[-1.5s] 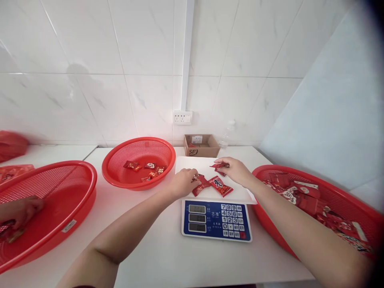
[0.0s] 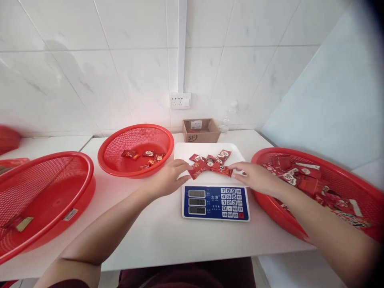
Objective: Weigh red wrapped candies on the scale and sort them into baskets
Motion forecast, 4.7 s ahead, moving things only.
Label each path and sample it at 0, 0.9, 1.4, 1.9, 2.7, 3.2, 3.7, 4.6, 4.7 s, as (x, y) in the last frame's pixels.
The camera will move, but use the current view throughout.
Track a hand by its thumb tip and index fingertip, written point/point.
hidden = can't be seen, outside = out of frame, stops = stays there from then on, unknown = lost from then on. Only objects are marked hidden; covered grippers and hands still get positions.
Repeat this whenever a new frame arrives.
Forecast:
red plastic basket: (136, 150) (136, 150) (136, 150) (136, 150) (126, 200) outside stops
red plastic basket: (42, 202) (42, 202) (42, 202) (42, 202) (42, 202) (16, 202) (124, 147) (134, 158) (134, 158)
long red candy packet with black lettering: (221, 169) (221, 169) (221, 169) (221, 169) (221, 169) (221, 169) (221, 169) (211, 170) (212, 171)
left hand: (189, 175)/(193, 169) (195, 168)/(201, 164) (179, 179)/(183, 172) (169, 172)/(172, 166) (107, 208)/(105, 192) (90, 188)/(87, 186) (95, 164)/(107, 165) (196, 173)/(194, 162) (204, 173)/(201, 162)
right hand: (234, 173)/(226, 169) (229, 158)/(221, 154) (266, 190)/(257, 189) (270, 188)/(265, 192) unknown

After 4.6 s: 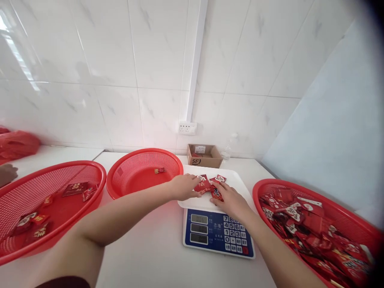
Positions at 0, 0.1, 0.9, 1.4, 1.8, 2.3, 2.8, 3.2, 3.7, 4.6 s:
red candy packet with white emblem: (220, 179) (220, 179) (220, 179) (220, 179) (220, 179) (214, 183) (194, 171) (145, 186) stops
small red candy packet: (218, 186) (218, 186) (218, 186) (195, 183) (160, 183) hidden hidden hidden hidden hidden
left hand: (201, 196)/(199, 185) (208, 197)/(205, 185) (172, 195)/(169, 188) (157, 203)/(164, 198) (156, 201)/(165, 196) (157, 202)/(165, 196) (168, 204)/(166, 197) (169, 199)/(166, 194) (188, 198)/(189, 182) (209, 210)/(211, 194)
right hand: (213, 198)/(212, 182) (214, 196)/(212, 181) (190, 171)/(187, 158) (192, 170)/(189, 168) (177, 164)/(179, 153) (210, 183)/(210, 179) (191, 159)/(188, 162) (187, 173)/(186, 164) (276, 218)/(269, 202) (269, 189)/(265, 181)

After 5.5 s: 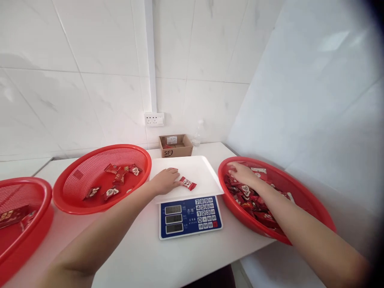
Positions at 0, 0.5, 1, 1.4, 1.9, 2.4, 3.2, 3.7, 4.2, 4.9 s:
red and white patterned candy: hidden (236, 170) (179, 172) stops
dark red candy with white lettering: hidden hidden hidden hidden (240, 166) (168, 187) stops
left hand: (184, 183)/(181, 178) (177, 188)/(177, 182) (168, 189)/(169, 180) (173, 189)/(174, 180) (169, 190)/(170, 181) (173, 195)/(173, 175) (189, 210)/(188, 189) outside/(175, 249) outside/(165, 246) outside/(149, 245)
right hand: (228, 171)/(224, 166) (236, 169)/(231, 165) (212, 173)/(204, 169) (228, 196)/(221, 185) (234, 167)/(233, 167) (181, 167)/(181, 164) unknown

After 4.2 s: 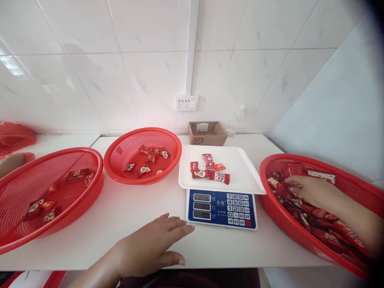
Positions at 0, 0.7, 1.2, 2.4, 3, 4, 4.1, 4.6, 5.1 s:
dark red candy with white lettering: hidden (196, 166) (196, 166) (198, 160) (199, 157) (200, 160) stops
small orange-red candy: hidden hidden hidden hidden hidden (287, 173) (270, 161) (208, 170) (208, 170)
left hand: (185, 264)/(196, 229) (169, 257)/(180, 223) (169, 253)/(181, 222) (223, 182)/(218, 160) (224, 176)/(220, 160) (202, 199)/(203, 178) (206, 202)/(206, 181) (182, 205)/(186, 179) (170, 188)/(168, 169)
right hand: (291, 183)/(286, 182) (204, 165)/(201, 156) (255, 184)/(251, 167) (274, 202)/(269, 189) (292, 200)/(278, 185) (287, 169)/(279, 165) (270, 159)/(264, 155) (244, 170)/(239, 161) (273, 200)/(269, 189)

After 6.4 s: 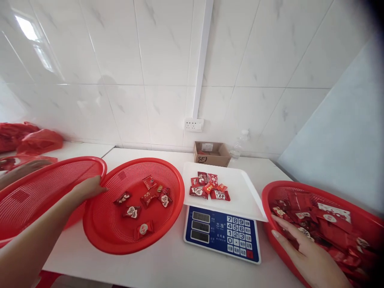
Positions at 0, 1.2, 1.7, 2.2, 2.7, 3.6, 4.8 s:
red plastic basket: (47, 198) (149, 167) (145, 170) stops
red candy with white label: (220, 195) (220, 195) (219, 195) (224, 190) (223, 180) hidden hidden
dark red candy with white lettering: (202, 178) (202, 178) (202, 178) (202, 178) (202, 178) (213, 181) hidden
small orange-red candy: (208, 188) (208, 188) (208, 188) (208, 188) (208, 188) (216, 191) (188, 166)
left hand: (108, 185)/(101, 185) (143, 184)/(147, 177) (181, 195)/(187, 183) (201, 191)/(206, 187) (180, 173)/(185, 167) (208, 186)/(212, 181) (169, 179)/(170, 174)
right hand: (274, 231)/(272, 219) (277, 228)/(275, 217) (215, 197)/(213, 183) (222, 190)/(217, 184) (221, 179)/(216, 176) (219, 186)/(216, 180) (187, 169)/(189, 168)

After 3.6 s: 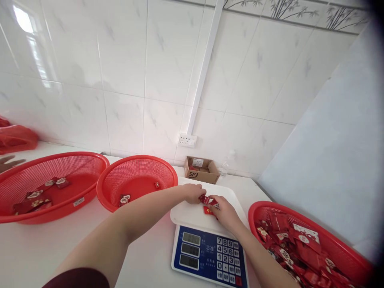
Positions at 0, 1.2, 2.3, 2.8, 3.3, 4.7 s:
small orange-red candy: (208, 210) (184, 183) hidden hidden hidden hidden
left hand: (199, 203)/(203, 198) (161, 194)/(163, 188) (163, 189)/(162, 186) (182, 186)/(183, 182) (203, 226)/(207, 214) (203, 220)/(206, 209)
right hand: (210, 204)/(207, 197) (181, 185)/(182, 183) (242, 227)/(236, 215) (277, 235)/(271, 223) (259, 242)/(255, 235) (234, 197)/(234, 195)

